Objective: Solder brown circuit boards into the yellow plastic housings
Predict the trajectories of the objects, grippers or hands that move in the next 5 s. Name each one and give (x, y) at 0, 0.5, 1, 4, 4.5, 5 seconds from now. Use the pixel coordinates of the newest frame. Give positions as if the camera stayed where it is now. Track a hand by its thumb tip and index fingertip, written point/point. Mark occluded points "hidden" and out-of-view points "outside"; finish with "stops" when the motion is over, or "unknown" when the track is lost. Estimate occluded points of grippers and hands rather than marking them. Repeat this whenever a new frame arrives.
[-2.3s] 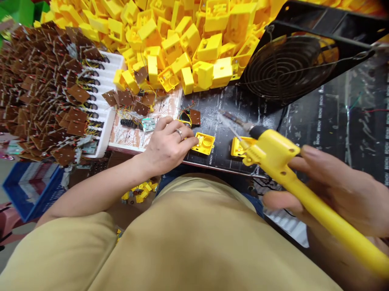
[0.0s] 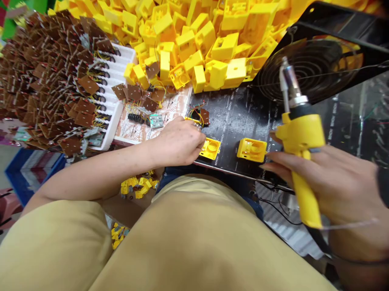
yellow soldering gun: (302, 150) (259, 131) (223, 97) (298, 188) (299, 180) (305, 182)
yellow plastic housing: (210, 149) (200, 145) stops
yellow plastic housing: (252, 150) (226, 150) (222, 152) (223, 146) (224, 145) (221, 144)
left hand: (195, 146)/(191, 151) (205, 106)/(195, 103) (182, 100)/(184, 103) (211, 139)/(206, 144) (217, 145)/(216, 147) (216, 136)/(215, 138)
right hand: (262, 167)/(264, 159) (220, 160)/(229, 144) (208, 122)/(203, 113) (291, 199)/(295, 191) (284, 193)/(325, 161) (288, 193)/(323, 162)

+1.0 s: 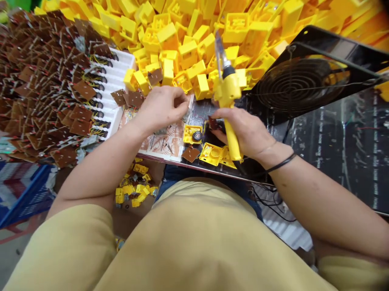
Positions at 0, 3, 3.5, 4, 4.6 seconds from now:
yellow soldering gun: (229, 105) (306, 192) (306, 183) (311, 186) (302, 188)
yellow plastic housing: (229, 158) (228, 152) (230, 151) (227, 149) (224, 149)
left hand: (188, 107)/(188, 109) (217, 145)/(211, 150) (225, 151)/(222, 153) (222, 142)/(220, 144) (217, 138)/(213, 143)
right hand: (214, 129)/(209, 120) (299, 202)/(304, 195) (291, 196)/(331, 166) (294, 196)/(328, 167) (289, 197)/(310, 175)

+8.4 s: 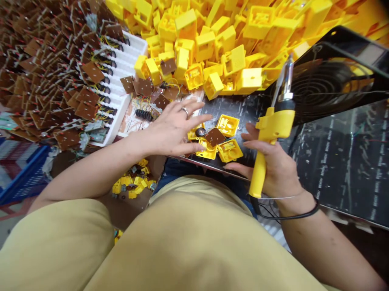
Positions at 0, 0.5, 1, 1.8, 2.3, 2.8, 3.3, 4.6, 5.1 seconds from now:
yellow soldering gun: (271, 133) (271, 144) (269, 141) (257, 127) (251, 131) hidden hidden hidden hidden
yellow plastic housing: (207, 150) (207, 151) (182, 175) hidden hidden hidden hidden hidden hidden
yellow plastic housing: (230, 151) (231, 152) (202, 166) hidden hidden hidden hidden hidden hidden
yellow plastic housing: (196, 133) (200, 131) (182, 152) hidden hidden hidden hidden hidden hidden
yellow plastic housing: (228, 125) (228, 125) (228, 125) (228, 141) (223, 143) (227, 143) stops
brown circuit board with wires: (215, 137) (213, 146) (188, 171) hidden hidden hidden hidden hidden hidden
green and brown circuit board: (165, 118) (165, 118) (165, 118) (201, 60) (191, 125) hidden hidden (204, 144) (202, 145)
left hand: (199, 147)/(206, 121) (194, 164)/(209, 136) (168, 167)/(181, 166) (183, 68)/(186, 85) (198, 132)/(204, 129) (208, 136)/(211, 137) (211, 134)/(212, 136) (216, 133)/(214, 136) (211, 141)/(213, 140)
right hand: (224, 164)/(237, 146) (232, 165)/(240, 153) (227, 171)/(241, 150) (222, 157)/(233, 137) (219, 156)/(226, 139) unknown

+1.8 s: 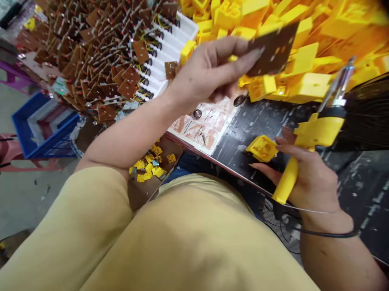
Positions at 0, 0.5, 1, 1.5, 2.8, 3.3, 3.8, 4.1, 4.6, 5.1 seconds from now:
yellow soldering gun: (309, 141) (299, 144) hidden hidden hidden hidden hidden (335, 208) (362, 216) (343, 209)
yellow plastic housing: (263, 149) (260, 149) (270, 152) stops
green and brown circuit board: (274, 50) (227, 123) hidden hidden (234, 146) (232, 147) (229, 147) hidden hidden hidden
left hand: (250, 56)/(245, 77) (235, 132)/(241, 130) (242, 138)/(245, 140) (246, 137)/(246, 140) (254, 138)/(248, 140) (244, 145)/(246, 144) (247, 139)/(247, 141) stops

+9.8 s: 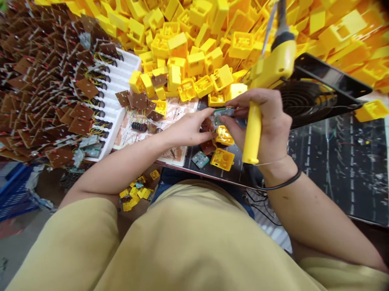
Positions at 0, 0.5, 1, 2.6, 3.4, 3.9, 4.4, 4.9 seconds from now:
yellow soldering gun: (266, 81) (268, 82) (291, 82) (301, 179) (286, 174) (278, 172) (285, 173) (293, 173)
green and brown circuit board: (224, 116) (235, 109) (242, 112) hidden (206, 146) stops
green and brown circuit board: (208, 146) (207, 151) (175, 125) (171, 122) stops
left hand: (212, 134)/(219, 120) (210, 141)/(213, 128) (181, 112)/(185, 108) (217, 133)/(217, 135) (215, 131)/(217, 135) (216, 131)/(216, 134) (218, 132)/(216, 135) (217, 135)/(215, 136)
right hand: (224, 117)/(237, 105) (231, 113)/(236, 103) (236, 113)/(255, 101) (293, 186)/(308, 164) unknown

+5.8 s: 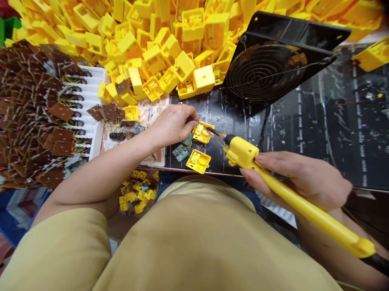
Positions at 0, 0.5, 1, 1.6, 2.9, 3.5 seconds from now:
yellow soldering gun: (255, 162) (245, 161) (259, 155) (259, 161) hidden (253, 131)
left hand: (192, 123)/(194, 124) (193, 121)/(196, 122) (194, 122)/(195, 124) (189, 131)/(190, 133) (189, 131)/(188, 134) (181, 160)/(195, 127)
right hand: (249, 167)/(252, 164) (235, 167)/(243, 169) (252, 162)/(255, 160) (252, 169)/(254, 152) unknown

